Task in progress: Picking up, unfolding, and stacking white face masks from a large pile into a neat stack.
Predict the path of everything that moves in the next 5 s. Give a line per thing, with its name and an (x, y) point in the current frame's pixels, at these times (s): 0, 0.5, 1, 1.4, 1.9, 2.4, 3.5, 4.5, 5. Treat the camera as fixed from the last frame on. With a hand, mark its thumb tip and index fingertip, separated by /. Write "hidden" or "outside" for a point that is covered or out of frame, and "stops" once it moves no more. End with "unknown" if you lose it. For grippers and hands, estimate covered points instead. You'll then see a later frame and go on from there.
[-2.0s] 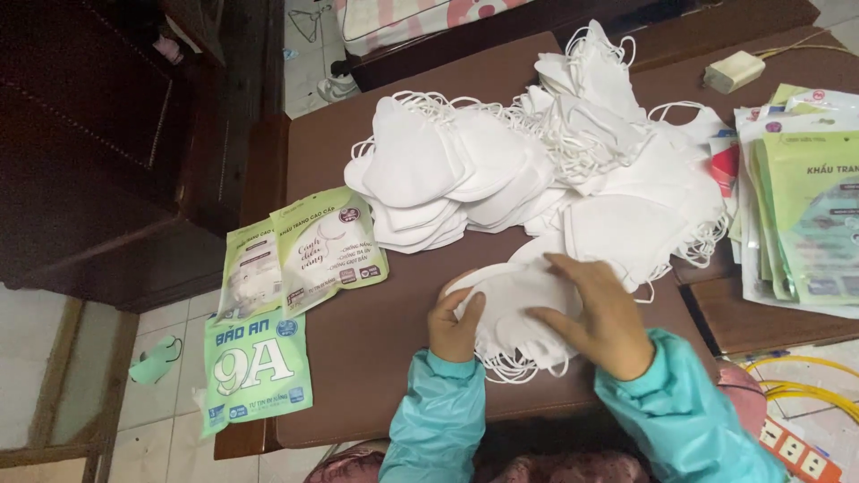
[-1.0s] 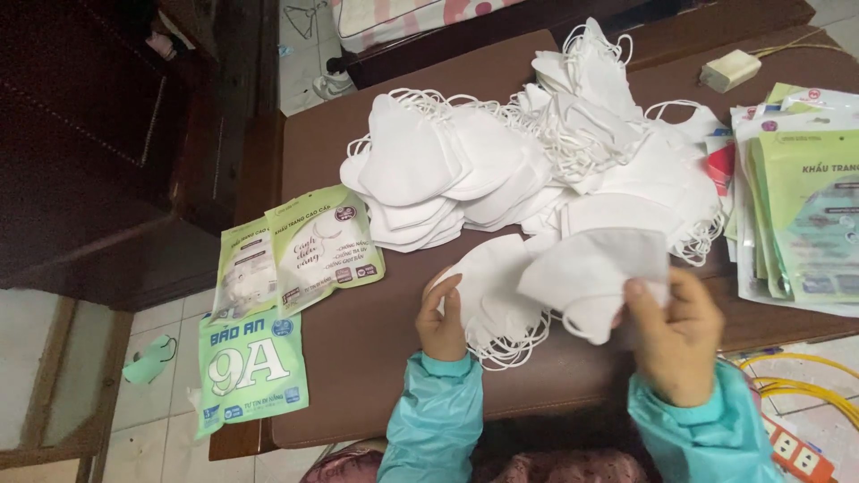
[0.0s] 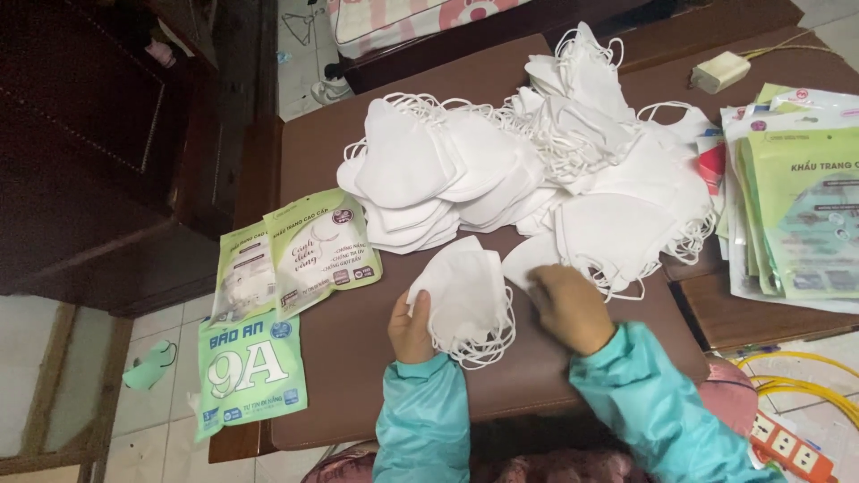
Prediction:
stack of white face masks: (463, 298) (490, 311) (523, 293) (525, 289) (522, 296) (526, 292) (525, 292) (532, 294) (525, 298)
white face mask: (533, 262) (510, 272) (524, 270) (524, 270) hidden hidden hidden hidden hidden
white face mask: (604, 235) (604, 235) (604, 235) (612, 233) (522, 280) (525, 277) hidden hidden hidden
white face mask: hidden hidden hidden hidden (609, 222) (604, 233) (525, 281) hidden hidden
white face mask: hidden hidden hidden hidden hidden hidden (614, 229) (535, 284) hidden
white face mask: hidden hidden hidden hidden hidden hidden hidden (615, 221) (590, 256)
left hand: (425, 291)/(421, 286) (459, 282)/(470, 273) (481, 268)/(478, 245) (475, 276)/(477, 254) (461, 271)/(471, 252) (486, 278)/(492, 273) (485, 280)/(485, 267) (489, 283)/(490, 276) (484, 280)/(493, 275)
right hand: (534, 288)/(528, 276) (503, 308)/(495, 294) (630, 232)/(663, 197) (669, 213)/(670, 202) (561, 257)/(555, 249) (631, 231)/(651, 206) (639, 232)/(653, 224) (645, 212)/(670, 184) (645, 226)/(662, 216)

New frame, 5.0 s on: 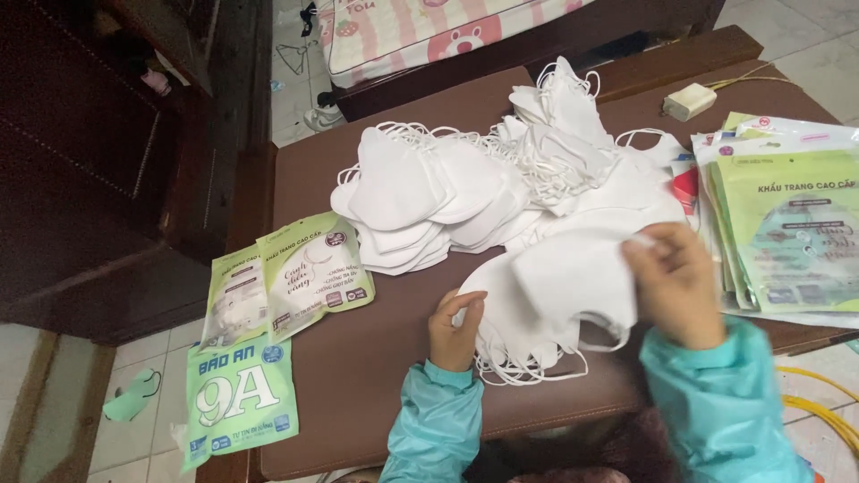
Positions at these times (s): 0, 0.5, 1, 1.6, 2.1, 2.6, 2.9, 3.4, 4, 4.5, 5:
white face mask: (577, 276) (528, 309) (528, 309) (528, 309) hidden hidden hidden hidden hidden hidden hidden
white face mask: hidden (590, 244) (592, 249) (598, 275) (529, 314) (529, 314) hidden hidden hidden hidden hidden
white face mask: hidden hidden hidden hidden (584, 244) (622, 230) (523, 308) (528, 317) hidden hidden hidden
white face mask: hidden hidden hidden hidden hidden hidden (586, 246) (585, 249) (530, 310) stops
right hand: (627, 247)/(642, 237) (619, 239)/(643, 206) (619, 243)/(631, 228) (651, 241)/(661, 236) (609, 255)/(618, 224) (662, 230)/(674, 221) (552, 300)/(555, 285) (617, 244)/(630, 232) (555, 288)/(558, 269) (614, 235)/(619, 230) (602, 239)/(611, 228)

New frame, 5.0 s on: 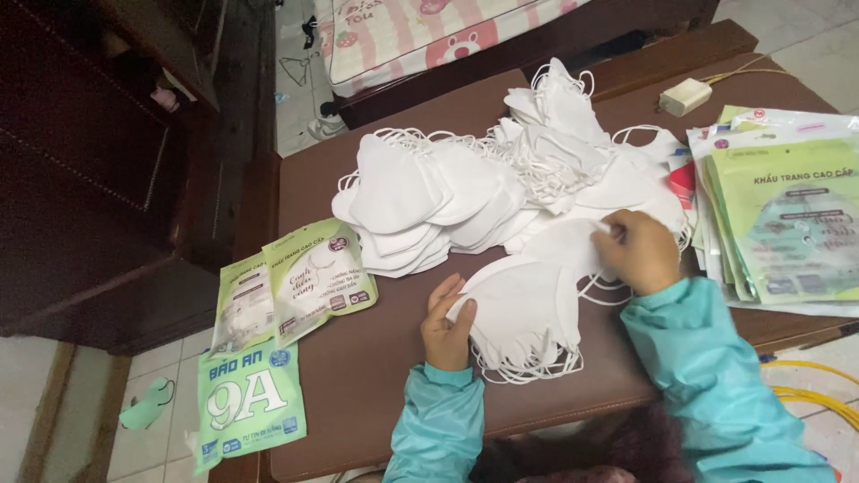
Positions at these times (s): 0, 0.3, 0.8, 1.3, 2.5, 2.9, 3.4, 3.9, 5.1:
stack of white face masks: (522, 317) (517, 313) (506, 318) (505, 309) (500, 308) (494, 307) (475, 299) (508, 302) (500, 296)
white face mask: (569, 250) (597, 223) (498, 306) (495, 301) hidden hidden hidden hidden hidden
white face mask: hidden hidden hidden hidden (604, 268) (499, 310) (482, 329) (482, 329) hidden
white face mask: hidden hidden hidden hidden hidden hidden (593, 258) (623, 242) (499, 283)
left hand: (473, 301)/(473, 300) (461, 296)/(464, 284) (460, 318)/(442, 295) (450, 301)/(470, 291) (470, 305)/(483, 309) (448, 289)/(455, 284) (443, 290)/(428, 265) (472, 288)/(480, 280) (470, 287)/(461, 262)
right hand: (596, 236)/(606, 224) (652, 212)/(666, 196) (552, 288)/(553, 268) (533, 304)/(560, 247) (640, 235)/(645, 220) (537, 270)/(541, 258) (604, 264)/(655, 219) (661, 232)/(682, 213) (619, 235)/(658, 204)

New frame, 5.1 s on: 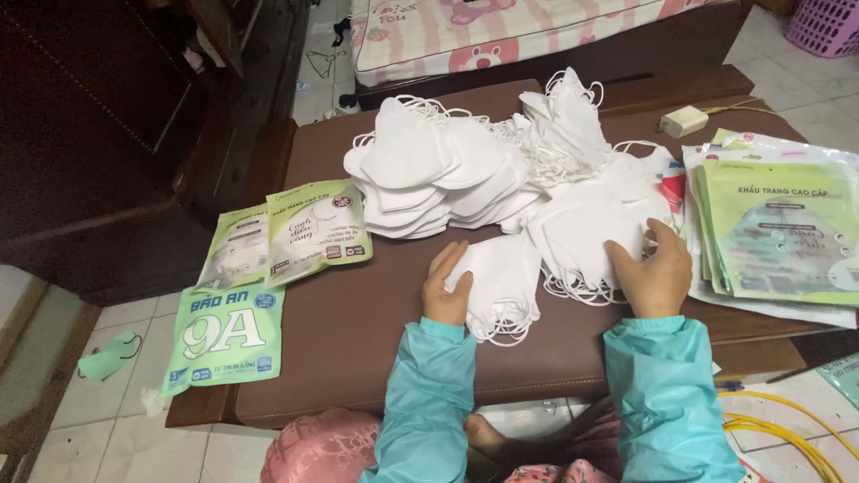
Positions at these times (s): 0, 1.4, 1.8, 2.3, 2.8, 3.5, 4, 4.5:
stack of white face masks: (495, 284) (512, 299) (501, 289) (491, 274) (494, 276) (498, 276) (505, 280) (503, 285)
white face mask: (591, 241) (542, 258) (511, 273) (494, 267) (494, 267) hidden hidden hidden
white face mask: hidden hidden hidden (584, 232) (589, 228) (503, 269) (503, 269) hidden
white face mask: hidden hidden hidden hidden hidden (575, 226) (600, 215) (504, 267)
left hand: (468, 273)/(463, 246) (487, 277)/(482, 262) (466, 268)/(464, 254) (462, 272)/(461, 261) (467, 275)/(468, 267) (472, 269)/(466, 268) (472, 254)/(467, 251) (485, 241)/(468, 219)
right hand: (613, 246)/(651, 222) (567, 256)/(597, 230) (526, 276)/(557, 242) (590, 246)/(632, 215) (618, 235)/(623, 224) (572, 235)/(579, 220) (631, 214)/(639, 207) (526, 266)/(533, 252)

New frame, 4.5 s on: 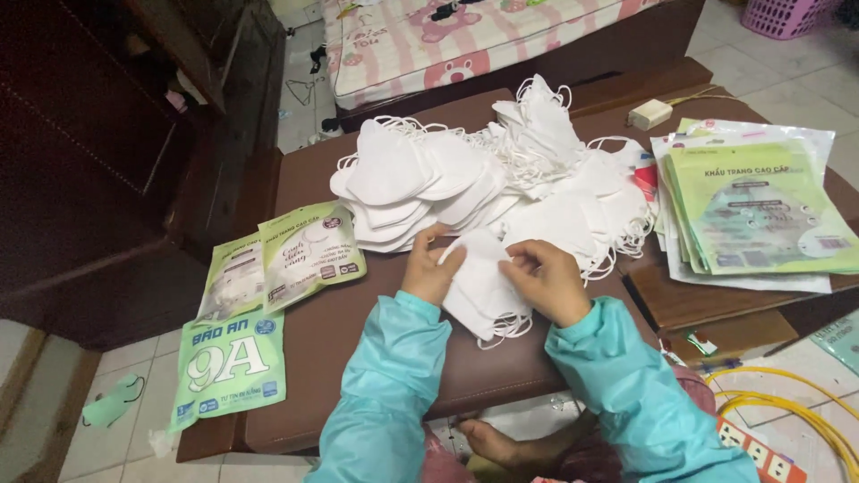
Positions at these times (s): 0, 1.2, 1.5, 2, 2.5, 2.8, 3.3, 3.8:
white face mask: hidden (550, 230) (550, 230) (564, 220) (494, 260) (470, 259) (470, 259) hidden
white face mask: hidden hidden hidden hidden hidden (543, 231) (547, 232) (550, 258)
left hand: (461, 248)/(444, 229) (450, 266)/(446, 236) (449, 272)/(456, 258) (450, 271)/(456, 261) (461, 266)/(452, 258) (437, 258)/(433, 250) (434, 260)/(442, 243) (432, 265)/(444, 257)
right hand: (504, 268)/(509, 254) (565, 215)/(579, 199) (589, 219)/(605, 196) (605, 203)/(604, 190) (528, 248)/(528, 236) (557, 251)/(564, 226) (573, 221)/(574, 212) (567, 266)/(586, 240)

